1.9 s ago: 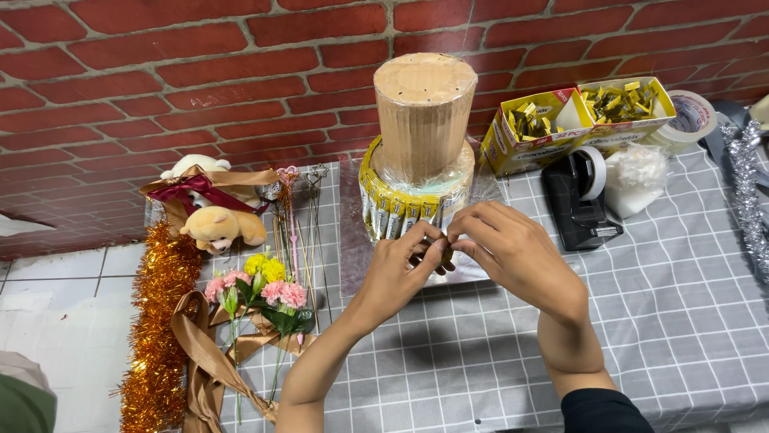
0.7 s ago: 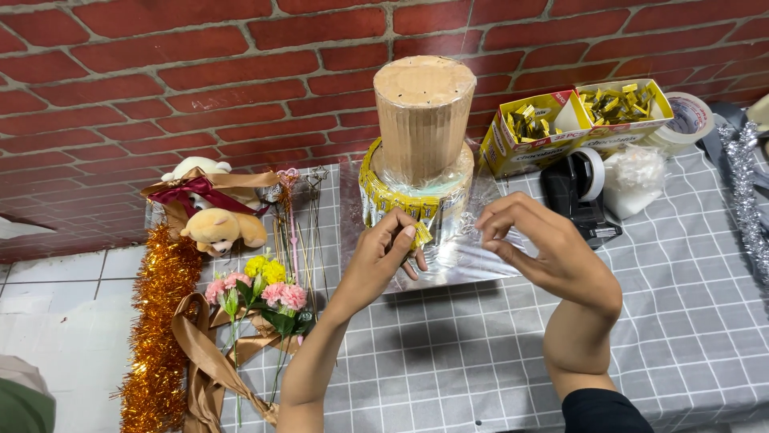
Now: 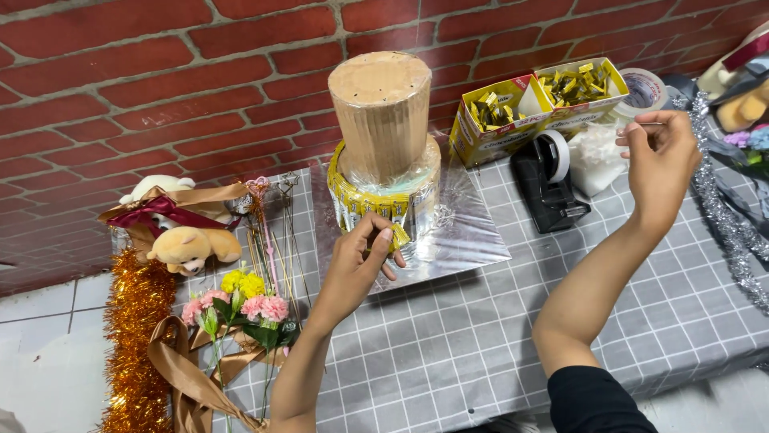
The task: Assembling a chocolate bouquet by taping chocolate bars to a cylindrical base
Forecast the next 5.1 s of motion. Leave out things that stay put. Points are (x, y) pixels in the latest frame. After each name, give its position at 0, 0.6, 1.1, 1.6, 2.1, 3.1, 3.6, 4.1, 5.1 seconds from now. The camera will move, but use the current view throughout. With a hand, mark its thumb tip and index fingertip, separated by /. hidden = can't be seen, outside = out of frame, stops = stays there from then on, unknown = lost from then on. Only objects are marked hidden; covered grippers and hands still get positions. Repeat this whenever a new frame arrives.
yellow-wrapped chocolate bar: (398, 239) (401, 239) (396, 238) (384, 251) (372, 253) (376, 257) (374, 240) (387, 246) (398, 243)
left hand: (390, 232)/(394, 242) (395, 230)/(398, 243) (381, 223)/(396, 233) (420, 248)/(414, 234) (408, 243)/(401, 237) (411, 251)/(410, 244) (389, 250)/(390, 224) (400, 233)/(399, 226) (408, 232)/(390, 214)
right hand: (636, 128)/(642, 119) (607, 139)/(616, 139) (634, 119)/(623, 119) (436, 216)/(435, 209) (409, 233)/(409, 227) (417, 251)/(412, 240) (595, 116)/(589, 114) (635, 130)/(634, 128) (600, 142)/(603, 132)

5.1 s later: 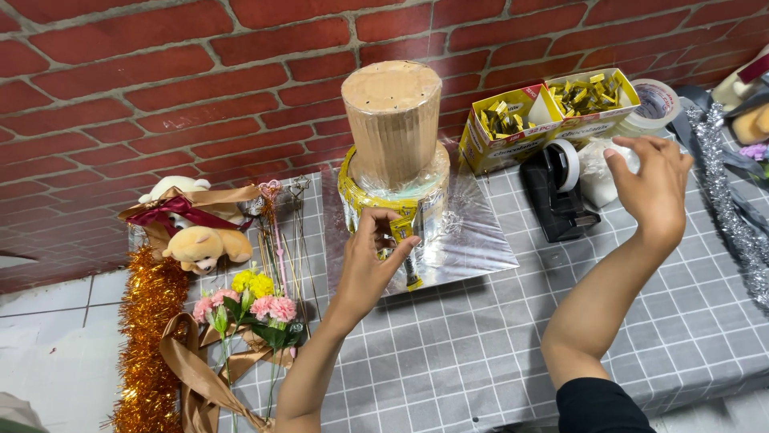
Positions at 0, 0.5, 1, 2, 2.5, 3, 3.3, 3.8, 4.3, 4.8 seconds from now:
yellow-wrapped chocolate bar: (406, 249) (424, 243) (418, 220) stops
left hand: (416, 238)/(399, 220) (436, 252)/(421, 219) (420, 230)/(404, 197) stops
right hand: (611, 153)/(614, 143) (435, 243)/(430, 233) (426, 207)/(427, 197) (428, 199)/(423, 194) (495, 198)/(487, 193) (590, 216)/(580, 208) (579, 211)/(580, 209) (589, 219)/(583, 230) (582, 230)/(586, 233) (573, 211)/(557, 210)

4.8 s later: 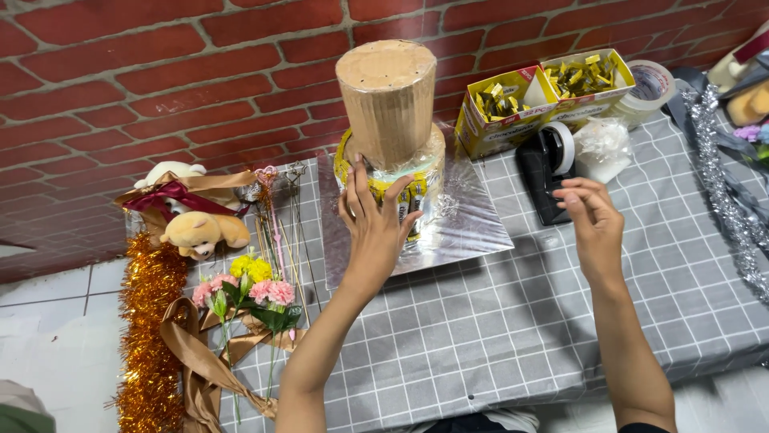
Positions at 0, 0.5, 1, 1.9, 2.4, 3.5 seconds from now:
right hand: (571, 193)/(556, 193) (429, 176)/(426, 176) (421, 176)/(418, 178) (415, 176)/(414, 162) (417, 176)/(413, 169) (587, 182)/(585, 179)

